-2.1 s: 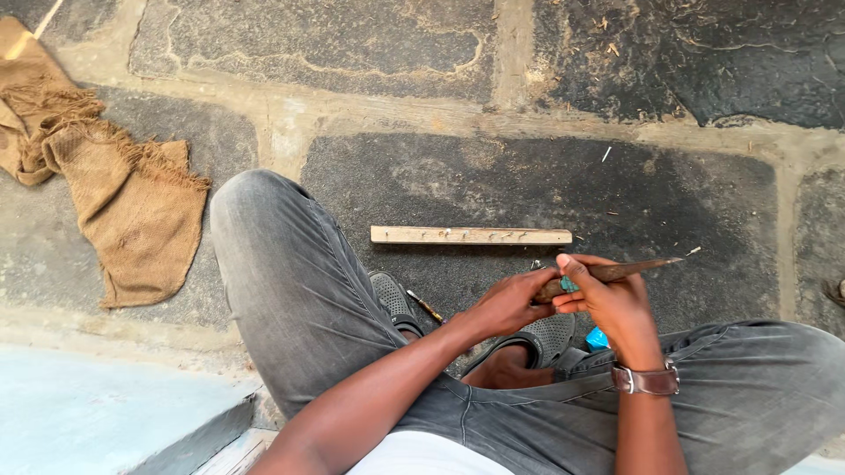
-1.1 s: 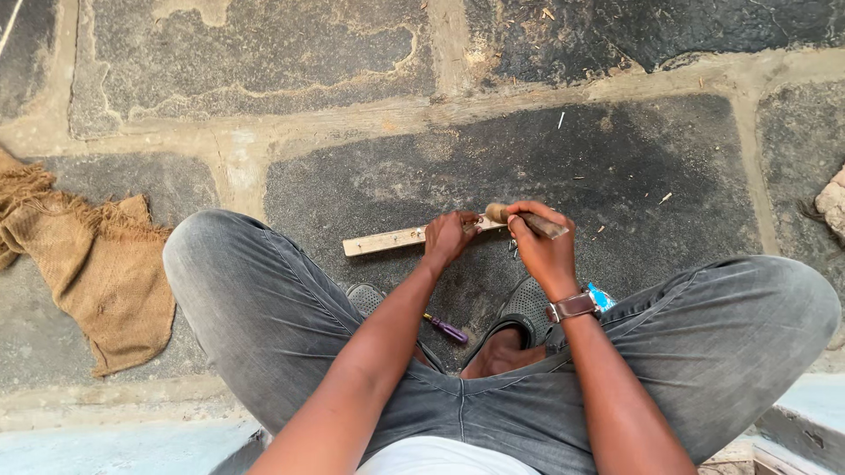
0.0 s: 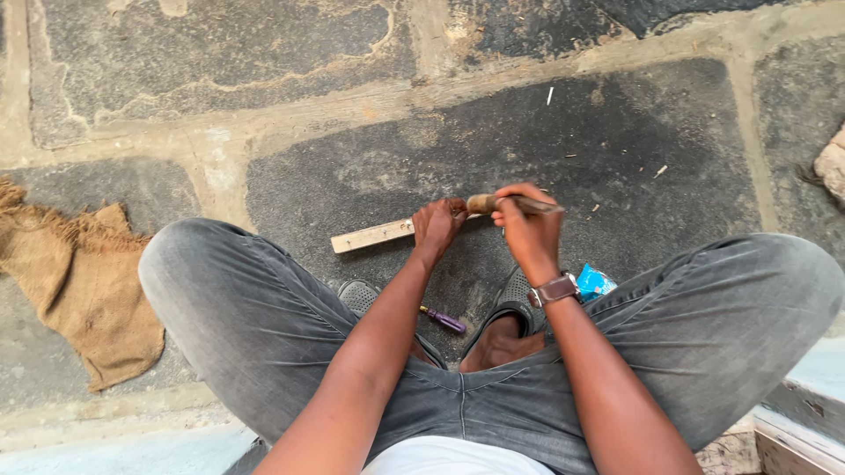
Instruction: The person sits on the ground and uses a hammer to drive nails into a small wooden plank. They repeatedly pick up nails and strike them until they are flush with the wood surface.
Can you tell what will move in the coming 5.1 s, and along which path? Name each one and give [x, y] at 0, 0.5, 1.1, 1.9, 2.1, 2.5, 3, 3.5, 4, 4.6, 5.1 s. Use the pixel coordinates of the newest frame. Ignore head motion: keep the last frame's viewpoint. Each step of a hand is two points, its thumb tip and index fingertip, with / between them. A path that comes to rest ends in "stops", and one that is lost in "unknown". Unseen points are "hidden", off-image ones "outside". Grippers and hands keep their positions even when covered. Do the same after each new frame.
wooden plank: [420, 226] [425, 220] [425, 218] [434, 214] [436, 214] [437, 214] [435, 214] [439, 220] stops
wooden-handled chisel with teal band: [512, 205] [509, 204] [518, 201] [508, 204] [510, 205] [509, 204] [506, 204] [525, 190] stops
small metal nail: hidden hidden hidden [460, 204] [460, 205] [462, 204] [461, 204] [411, 200] stops
left hand: [468, 213]/[466, 205] [468, 208]/[466, 200] [469, 206]/[467, 198] [467, 206]/[468, 194] [468, 206]/[469, 194] [468, 206]/[469, 195] [466, 208]/[469, 199] [490, 148]/[487, 109] [686, 269]/[632, 261] [712, 319]/[662, 306] outside
right hand: [505, 196]/[498, 193] [504, 196]/[497, 193] [506, 194]/[500, 190] [497, 197]/[491, 195] [497, 198]/[492, 196] [497, 199]/[491, 197] [493, 197]/[488, 196] [512, 181]/[506, 181] [516, 184]/[521, 181] [518, 178]/[517, 193] [533, 167]/[535, 174]

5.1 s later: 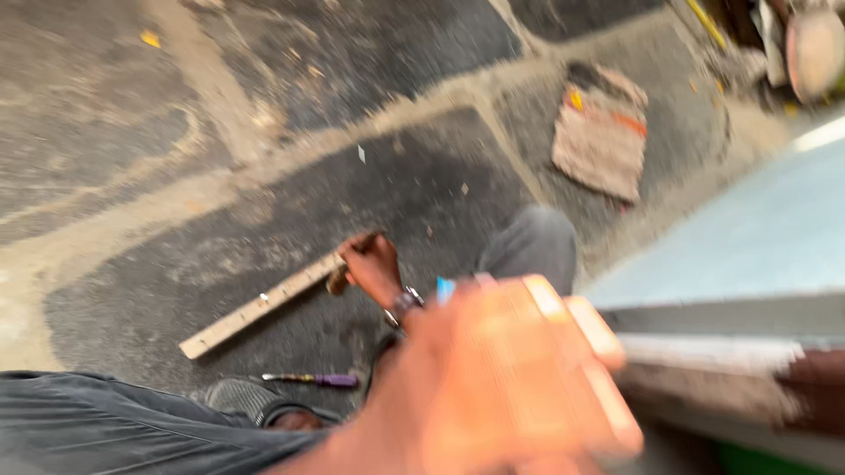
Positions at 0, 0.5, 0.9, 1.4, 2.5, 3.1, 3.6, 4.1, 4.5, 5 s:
wooden plank: [275, 298] [275, 298] [275, 298] [275, 298] [255, 306] [253, 310] [252, 314] [253, 310] stops
wooden-handled chisel with teal band: [349, 267] [349, 272] [357, 316] [294, 305] [345, 298] [350, 289] [340, 308] [325, 315] [324, 319] [330, 298]
left hand: [521, 391]/[543, 355] [509, 398]/[504, 372] [346, 297]/[338, 293] [277, 247]/[311, 249] [317, 286]/[312, 277] [318, 284]/[317, 282] [318, 287]/[316, 284] [303, 295]/[298, 287] stops
right hand: [347, 242]/[352, 247] [340, 262]/[340, 265] [348, 282]/[341, 276] [319, 318]/[301, 295] [334, 315]/[341, 328] [333, 305]/[338, 316] [339, 323]/[349, 332] [318, 335]/[325, 348] [318, 336]/[331, 346] [316, 330]/[322, 343]

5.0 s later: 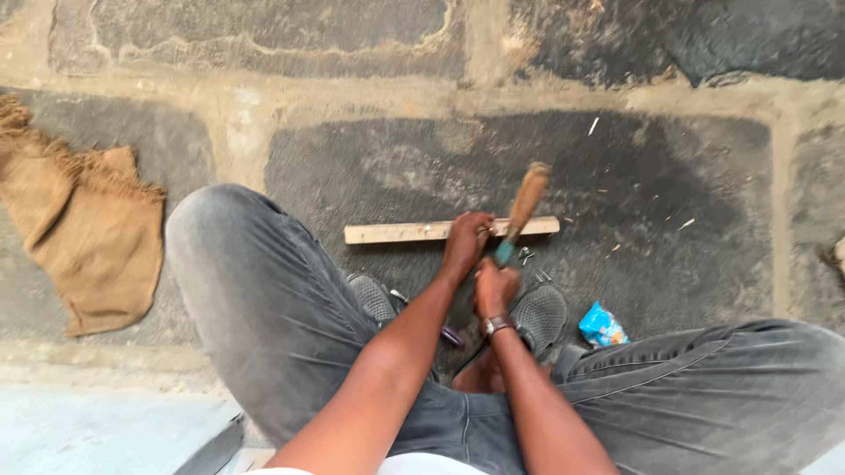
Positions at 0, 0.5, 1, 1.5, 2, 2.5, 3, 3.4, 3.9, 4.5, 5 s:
wooden plank: [452, 230] [448, 218] [449, 217] [448, 218] [450, 218] [457, 220] [459, 218] [462, 219] [478, 216] stops
wooden-handled chisel with teal band: [507, 245] [491, 249] [485, 245] [473, 244] [467, 245] [455, 249] [449, 247] [445, 255] [448, 251] [461, 243] [467, 244]
left hand: [484, 236]/[485, 228] [459, 225]/[467, 210] [459, 223]/[465, 216] [444, 225]/[439, 202] [438, 225]/[435, 216] [421, 231]/[422, 210] [418, 228]/[419, 212] [417, 226]/[419, 209] [417, 231]/[418, 212] [417, 231]/[418, 215] [386, 197]/[388, 195]
right hand: [479, 267]/[477, 281] [473, 264]/[473, 276] [468, 260]/[472, 269] [460, 265]/[465, 273] [452, 261]/[455, 272] [448, 272]/[455, 282] [444, 264]/[447, 277] [440, 280]/[442, 289] [442, 271]/[448, 277] [450, 271]/[456, 279] [454, 262]/[454, 273]

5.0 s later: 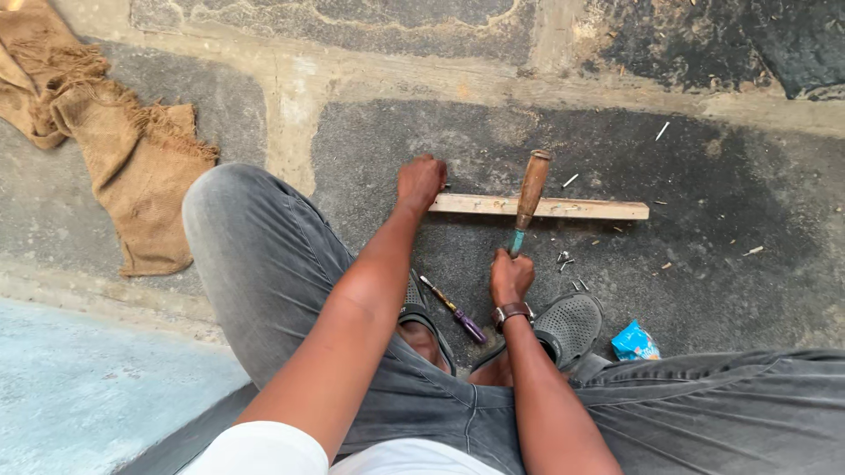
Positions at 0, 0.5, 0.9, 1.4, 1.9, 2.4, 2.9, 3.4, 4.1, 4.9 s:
wooden-handled chisel with teal band: [519, 234] [514, 226] [496, 226] [473, 236] [476, 234] [490, 225] [492, 210] [494, 221] [581, 236] [577, 254]
small metal nail: [570, 181] [570, 181] [570, 181] [570, 181] [570, 181] [570, 181] [570, 181] [570, 181] [570, 181] [580, 160]
left hand: [441, 175]/[443, 173] [462, 194]/[455, 186] [457, 203]/[456, 191] [455, 207]/[441, 169] [452, 211]/[431, 168] [439, 206]/[441, 189] [434, 192]/[437, 192] [442, 203]/[443, 195] [510, 188]/[511, 158] [569, 158]/[570, 151]
right hand: [503, 251]/[500, 262] [498, 246]/[494, 258] [485, 248]/[488, 259] [474, 255]/[480, 263] [479, 253]/[482, 260] [488, 243]/[490, 252] [481, 230]/[487, 242] [484, 231]/[490, 242] [551, 241]/[540, 252] [558, 261]/[551, 270]

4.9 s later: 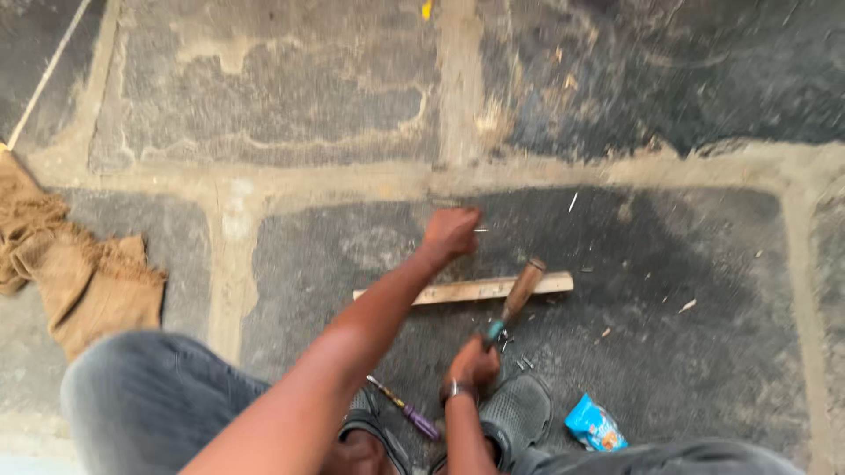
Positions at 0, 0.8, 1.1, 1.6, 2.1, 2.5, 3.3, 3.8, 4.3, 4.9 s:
wooden plank: [465, 290] [465, 290] [465, 290] [465, 290] [465, 290] [445, 292] [436, 264] [427, 266] stops
wooden-handled chisel with teal band: [500, 323] [492, 270] [418, 363] outside [552, 413] [488, 448] [569, 354] [567, 336] [557, 280] [577, 254]
small metal nail: [481, 231] hidden hidden hidden [437, 292] [394, 275] [360, 252] [354, 257] stops
left hand: [470, 230]/[470, 223] [388, 286]/[388, 288] [400, 288]/[406, 299] [493, 328]/[495, 329] [438, 289]/[439, 291] [386, 277]/[388, 273] [361, 248]/[359, 241] [352, 256]/[357, 246] [355, 259]/[355, 250] [362, 260]/[358, 253]
right hand: [480, 333]/[478, 343] [454, 306]/[454, 321] [424, 352]/[396, 372] outside [635, 450]/[591, 395] [554, 468]/[521, 438] [642, 391]/[601, 350] [633, 372]/[601, 335] [595, 327]/[603, 298] [618, 301]/[623, 270]

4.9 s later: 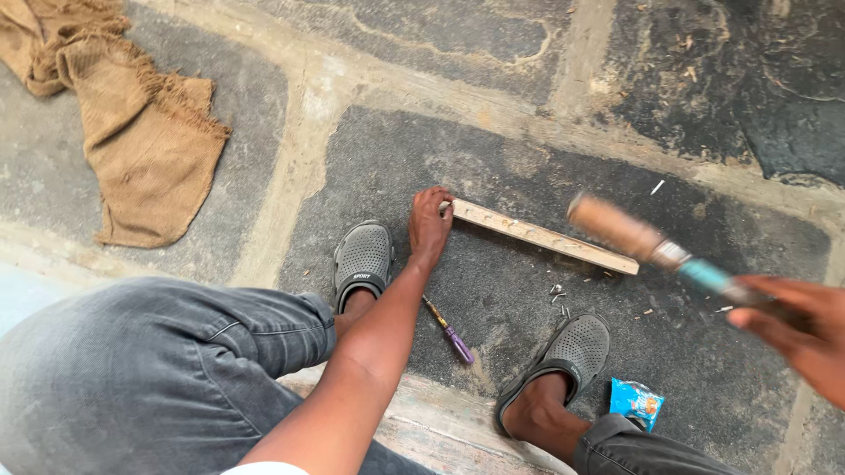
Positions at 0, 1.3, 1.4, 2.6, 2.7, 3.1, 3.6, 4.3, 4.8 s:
wooden-handled chisel with teal band: [689, 267] [465, 248] [465, 246] [472, 230] [465, 230] [522, 234] [524, 223] [494, 255] [491, 307]
left hand: [451, 209]/[451, 201] [441, 205]/[439, 204] [441, 204]/[441, 204] [447, 205]/[440, 198] [444, 206]/[436, 190] [446, 211]/[436, 191] [461, 219]/[436, 184] [528, 130]/[578, 127] [533, 236]/[544, 202]
right hand: [724, 318]/[728, 292] [457, 272]/[460, 286] [457, 274]/[460, 286] [463, 256]/[468, 263] [462, 261]/[466, 268] [495, 248]/[490, 261] [516, 236]/[489, 249] [487, 287]/[494, 293] [508, 326]/[504, 318]

